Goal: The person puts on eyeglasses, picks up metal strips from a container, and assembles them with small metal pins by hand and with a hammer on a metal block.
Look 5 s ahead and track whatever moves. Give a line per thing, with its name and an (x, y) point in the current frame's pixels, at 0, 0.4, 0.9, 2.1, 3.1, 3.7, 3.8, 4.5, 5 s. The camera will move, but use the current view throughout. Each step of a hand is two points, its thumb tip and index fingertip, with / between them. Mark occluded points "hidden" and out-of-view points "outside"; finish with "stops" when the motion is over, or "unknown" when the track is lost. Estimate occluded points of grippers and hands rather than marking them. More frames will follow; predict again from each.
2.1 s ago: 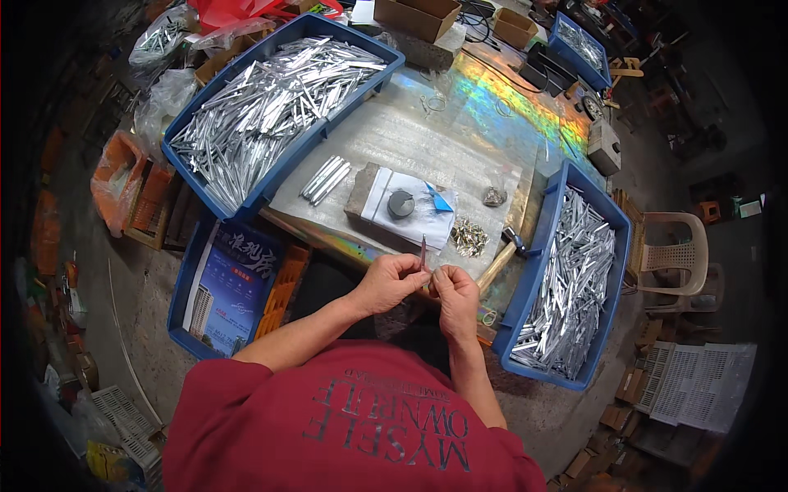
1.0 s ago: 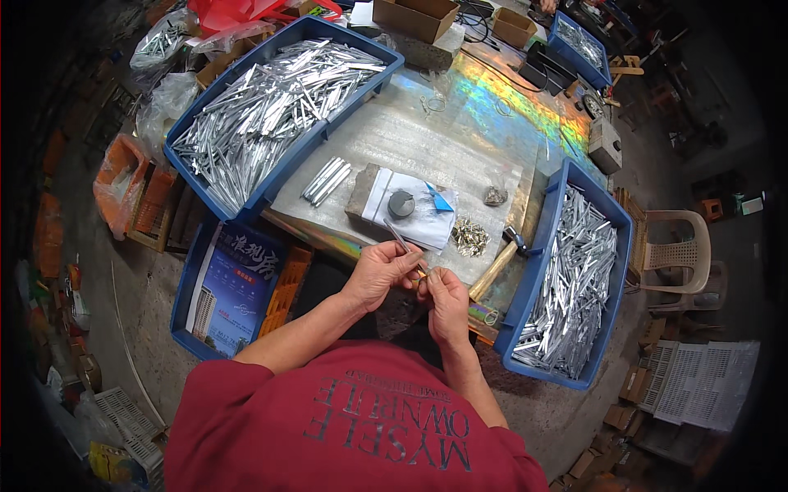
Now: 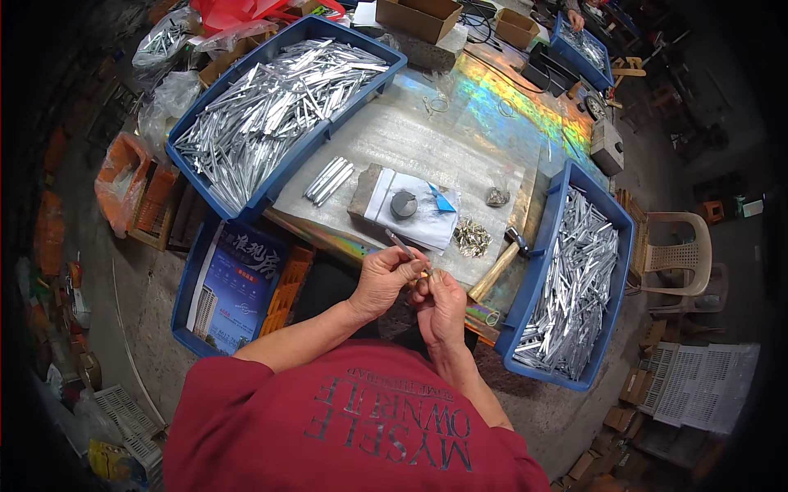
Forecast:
thin silver metal strip: (405, 250) (411, 257) (403, 243) (388, 183) hidden (409, 213) (415, 218) stops
hammer with wooden handle: (500, 264) (500, 264) (500, 264) (500, 264) (500, 264) (500, 264) (500, 264) (509, 260) (478, 226)
left hand: (422, 263)/(426, 261) (425, 269)/(430, 265) (415, 253)/(419, 252) (403, 195)/(403, 196) (415, 207)/(412, 202) stops
right hand: (437, 270)/(428, 275) (438, 270)/(430, 277) (436, 268)/(429, 273) (432, 273)/(423, 273) (422, 193)/(424, 182) (408, 243)/(411, 221) (425, 247)/(434, 225) (491, 270)/(499, 261) (470, 269)/(490, 227)

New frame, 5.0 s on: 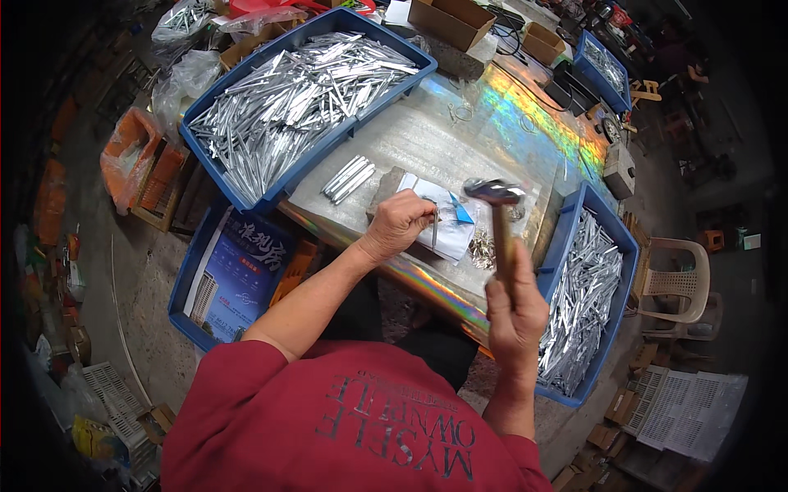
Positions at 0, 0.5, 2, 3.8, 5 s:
thin silver metal strip: (435, 229) hidden (423, 252) hidden hidden
hammer with wooden handle: (502, 244) (545, 244) (507, 278) stops
right hand: (488, 283)/(512, 244) (513, 281)/(550, 241) (470, 293)/(491, 275) (450, 283)/(438, 282) unknown

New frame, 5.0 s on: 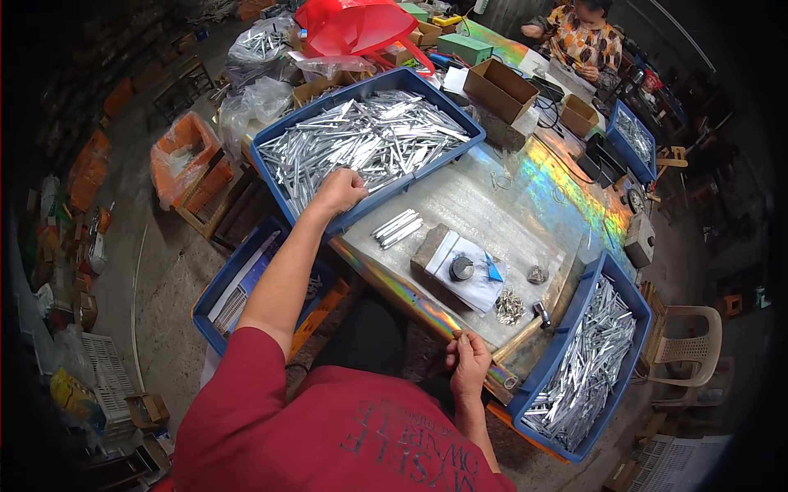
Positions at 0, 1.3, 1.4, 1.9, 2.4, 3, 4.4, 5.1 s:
thin silver metal strip: hidden (448, 290) (450, 297) (449, 312) (451, 340) (446, 333) hidden hidden
left hand: (367, 194)/(358, 192) (446, 311)/(448, 306) (451, 318)/(452, 313) (455, 318)/(458, 312) (436, 341)/(438, 336) (433, 341)/(436, 337) (532, 379)/(525, 379) (529, 387)/(522, 389)

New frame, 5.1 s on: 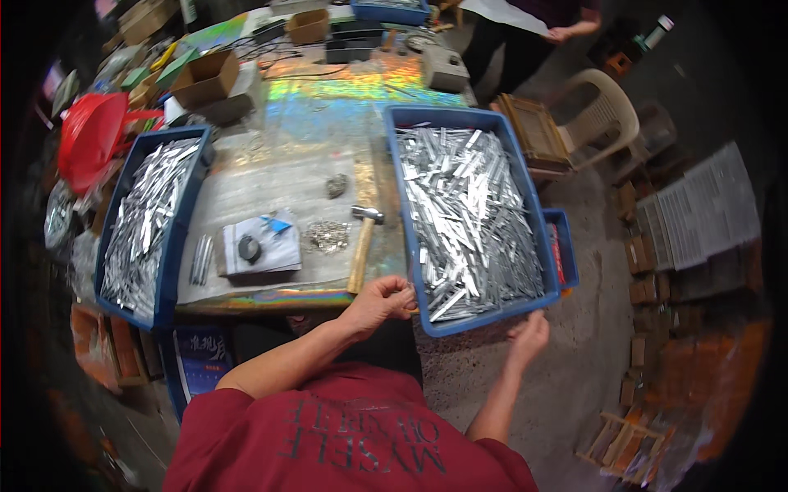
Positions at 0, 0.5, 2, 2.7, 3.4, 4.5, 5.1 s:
thin silver metal strip: hidden (307, 290) (298, 301) (293, 303) (296, 304) (325, 253) (326, 254)
left hand: (415, 288)/(412, 294) (316, 310)/(319, 311) (307, 321)/(312, 319) (302, 321)/(306, 319) (303, 323)/(308, 321) (327, 267)/(331, 259) (329, 267)/(331, 266)
right hand: (540, 311)/(529, 317) (368, 253)/(365, 248) (350, 252)/(349, 252) (355, 250)/(358, 247) (356, 253)/(357, 250) (335, 259)/(336, 264) (334, 261)/(330, 267)

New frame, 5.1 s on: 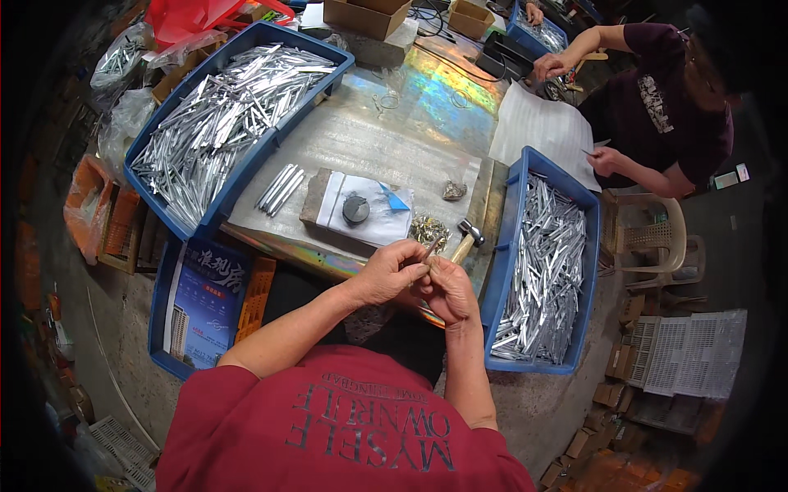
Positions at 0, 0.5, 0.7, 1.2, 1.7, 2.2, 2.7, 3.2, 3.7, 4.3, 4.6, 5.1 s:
thin silver metal strip: (430, 252) (421, 245) (421, 241) (417, 240) (415, 240) (401, 227) (398, 229) (393, 227) (330, 186) (345, 184) (350, 189) (368, 204)
left hand: (427, 266)/(428, 265) (425, 259)/(427, 263) (425, 258)/(426, 263) (426, 255)/(425, 258) (425, 254)/(426, 257) (413, 242)/(416, 243) (411, 245)/(413, 247) (407, 246)/(408, 253) (348, 197)/(352, 208) (358, 197)/(359, 198) (360, 201)/(360, 200) (368, 211)/(363, 208)
right hand: (435, 263)/(426, 265) (432, 259)/(428, 267) (434, 260)/(429, 265) (429, 260)/(423, 263) (430, 258)/(423, 263) (428, 266)/(423, 271) (424, 268)/(419, 274) (417, 266)/(411, 272) (418, 270)/(409, 270) (433, 274)/(426, 278) (445, 273)/(438, 277) (443, 267)/(468, 252)

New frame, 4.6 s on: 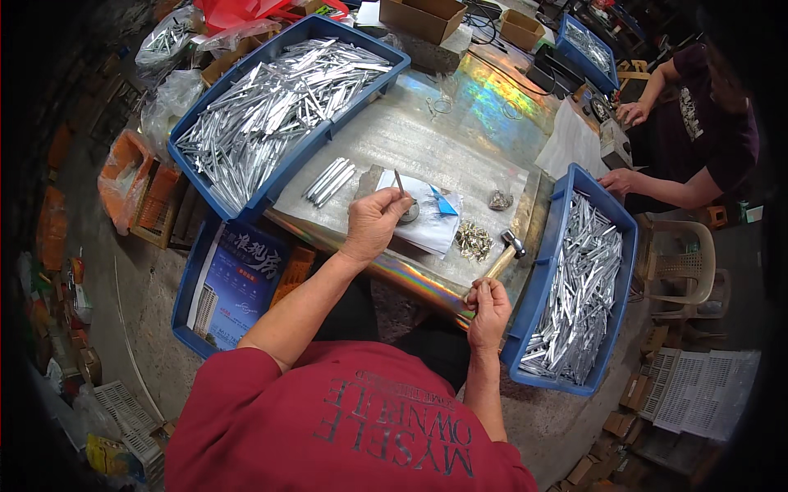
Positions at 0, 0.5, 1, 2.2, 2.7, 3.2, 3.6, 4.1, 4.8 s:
thin silver metal strip: (400, 188) (417, 204) (421, 205) (424, 210) (421, 202) (391, 180) (400, 193) (430, 281) hidden
hammer with wooden handle: (497, 267) (494, 268) (521, 272) (491, 231) (525, 254) (508, 265) (505, 260) (501, 266) (501, 266)
left hand: (410, 201)/(409, 200) (416, 212)/(412, 208) (417, 212)/(416, 206) (421, 214)/(420, 211) (418, 207)/(418, 202) (409, 197)/(409, 205) (415, 213)/(414, 225) (421, 296)/(419, 287) (332, 192)/(323, 192)
right hand: (484, 281)/(477, 284) (481, 275)/(507, 263) (508, 277)/(515, 269) (493, 264)/(497, 216) (513, 271)/(531, 246) (501, 269)/(501, 265) (488, 271)/(498, 260) (448, 263)/(444, 267) (478, 274)/(468, 272)

